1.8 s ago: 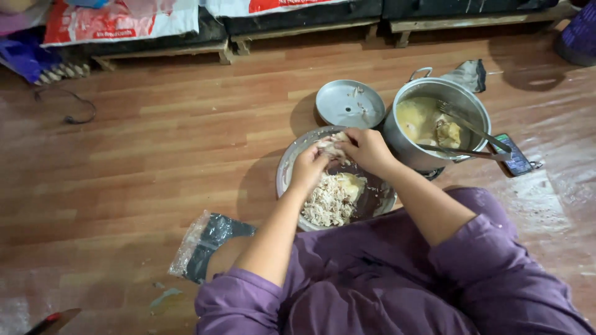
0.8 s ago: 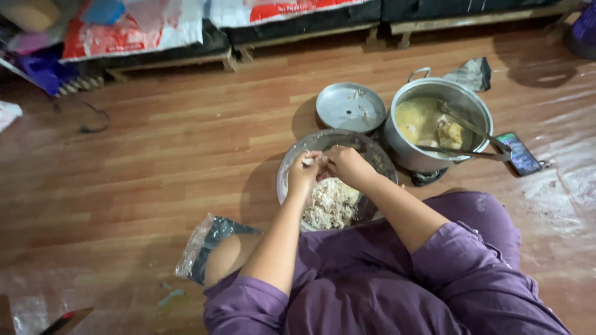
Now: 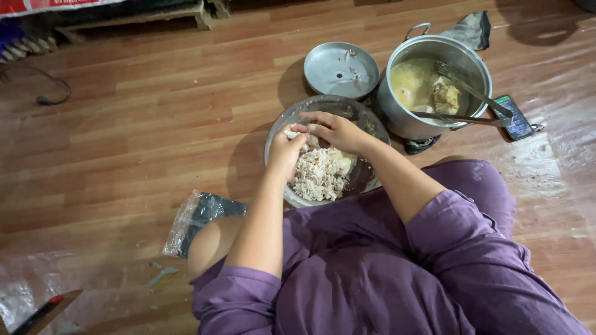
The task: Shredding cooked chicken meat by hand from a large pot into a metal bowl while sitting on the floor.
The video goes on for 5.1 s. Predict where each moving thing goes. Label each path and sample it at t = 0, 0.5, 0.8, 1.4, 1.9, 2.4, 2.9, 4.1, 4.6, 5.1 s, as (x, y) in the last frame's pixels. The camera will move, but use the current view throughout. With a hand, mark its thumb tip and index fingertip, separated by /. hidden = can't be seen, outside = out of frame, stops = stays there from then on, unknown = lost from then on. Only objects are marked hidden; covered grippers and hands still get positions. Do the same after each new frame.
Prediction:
small piece of cooked chicken: (298, 136) (283, 134) (294, 131) (297, 130) (303, 126) (300, 128) (305, 126) (306, 129) (300, 127) (299, 126)
left hand: (310, 135)/(308, 130) (289, 136)/(285, 134) (298, 136)/(292, 123) (303, 130)/(298, 123) (302, 127)/(297, 120) (306, 124)/(302, 123) (301, 128)/(304, 122) (306, 132)/(306, 128) (299, 129)/(295, 119) (299, 128)/(298, 123)
right hand: (312, 126)/(305, 117) (307, 132)/(305, 129) (315, 146)/(314, 141) (310, 131)/(308, 128) (314, 123)/(313, 121) (319, 116)/(314, 116) (322, 116)/(322, 113) (319, 122)/(316, 114) (320, 117)/(323, 116) (314, 130)/(313, 122)

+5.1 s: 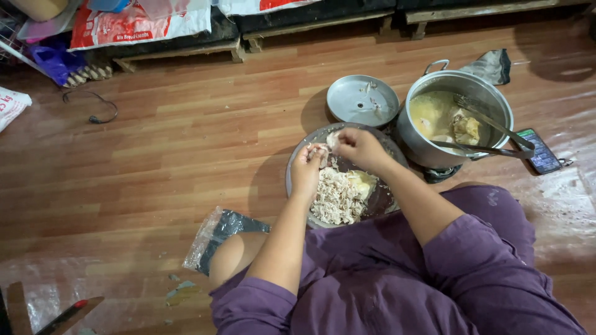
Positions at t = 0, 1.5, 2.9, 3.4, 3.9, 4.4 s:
right hand: (334, 154)/(334, 146) (334, 156)/(330, 150) (338, 141)/(335, 139) (340, 145)/(336, 144) (341, 143)/(337, 139) (335, 148)/(336, 152)

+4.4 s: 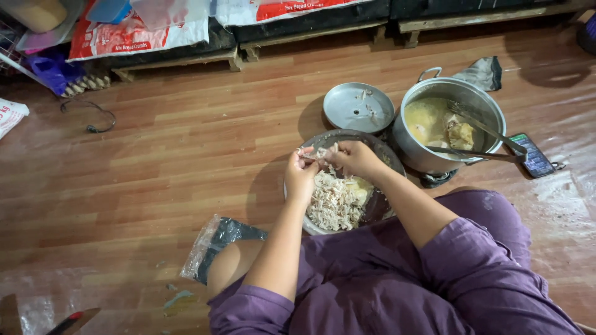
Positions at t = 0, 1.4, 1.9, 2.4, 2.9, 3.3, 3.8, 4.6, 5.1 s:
small piece of cooked chicken: (322, 155) (322, 172) hidden hidden hidden hidden hidden hidden hidden
large chicken piece with yellow skin: (359, 191) (359, 191) (359, 191) (354, 190) (354, 191) (344, 165) (334, 165) (318, 167) (320, 167)
left hand: (319, 162)/(311, 149) (316, 174)/(317, 177) (326, 189)/(315, 189) (324, 192)/(312, 194) (320, 194)/(308, 196) (339, 179)/(315, 174) (335, 168)/(318, 156) (314, 167)/(298, 161) (320, 173)/(306, 162)
right hand: (332, 155)/(332, 159) (336, 174)/(339, 170) (355, 190)/(354, 177) (348, 191)/(349, 175) (346, 202)/(359, 190) (344, 169)/(347, 147) (336, 158)/(340, 145) (363, 174)/(364, 171) (317, 166)/(319, 154)

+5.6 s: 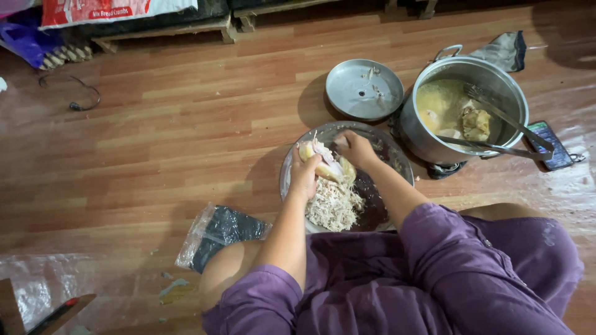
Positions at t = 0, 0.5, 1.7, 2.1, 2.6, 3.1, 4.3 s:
large chicken piece with yellow skin: (321, 159) (317, 159) (311, 163) (305, 163) stops
left hand: (323, 156)/(305, 143) (326, 163)/(309, 147) (312, 156)/(292, 152) (309, 153)/(291, 151) (299, 150)/(281, 149) (296, 151)/(302, 145) (299, 148)/(305, 150)
right hand: (337, 147)/(338, 140) (321, 154)/(321, 147) (323, 164)/(319, 158) (317, 168)/(317, 161) (329, 148)/(332, 148) (360, 102)/(361, 95) (315, 160)/(318, 148)

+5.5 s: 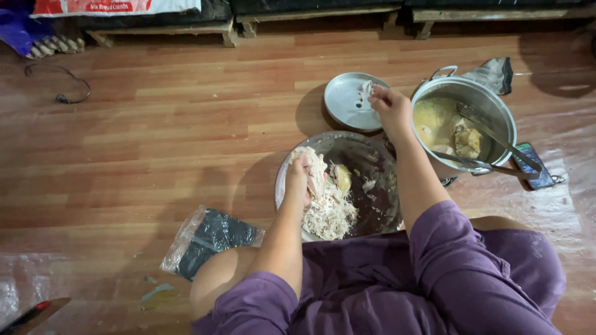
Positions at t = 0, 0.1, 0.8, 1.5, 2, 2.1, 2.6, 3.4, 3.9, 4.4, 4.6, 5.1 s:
large chicken piece with yellow skin: (312, 169) (312, 166) (312, 160) (313, 165) (312, 163) (311, 162) (311, 161) (313, 164) (315, 169) (308, 167) (312, 167) (326, 159)
left hand: (302, 156)/(309, 160) (305, 158)/(306, 160) (312, 154)/(297, 147) (312, 160)/(309, 141) (315, 155)/(313, 155) (313, 156)/(309, 154) (315, 157)/(315, 154) (317, 158)/(315, 158) (320, 162)/(314, 159) (307, 159)/(302, 150) (309, 162)/(300, 151) (328, 153)/(307, 131)
right hand: (371, 101)/(371, 96) (369, 99)/(368, 94) (314, 147)/(315, 144) (319, 154)/(322, 151) (321, 157)/(320, 157) (323, 153)/(322, 153) (324, 152)/(323, 153) (325, 158)/(325, 156) (363, 87)/(362, 85) (361, 221)/(361, 216) (379, 236)/(372, 232) (383, 186)/(385, 186)

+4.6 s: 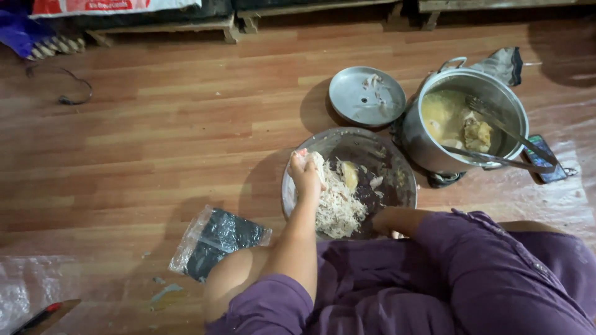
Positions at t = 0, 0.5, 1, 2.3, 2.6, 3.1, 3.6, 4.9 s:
large chicken piece with yellow skin: (315, 167) (328, 159) (329, 156) (363, 176) stops
metal bowl of shredded chicken: (349, 186) (344, 177) stops
pale chunk of chicken meat: hidden hidden hidden hidden (355, 148) (339, 130) (334, 143) (338, 160)
left hand: (311, 163)/(303, 152) (331, 154)/(309, 133) (334, 162)/(308, 142) (332, 179)/(331, 171) (338, 174)/(324, 161) (325, 149)/(315, 141) (330, 135)/(328, 133) (338, 163)/(332, 157)
right hand: (384, 235)/(376, 231) (387, 185)/(389, 185) (336, 170)/(338, 146) (367, 162)/(361, 151) (359, 156)/(354, 154) (339, 132)/(341, 123) (341, 151)/(334, 131) (345, 163)/(340, 154)

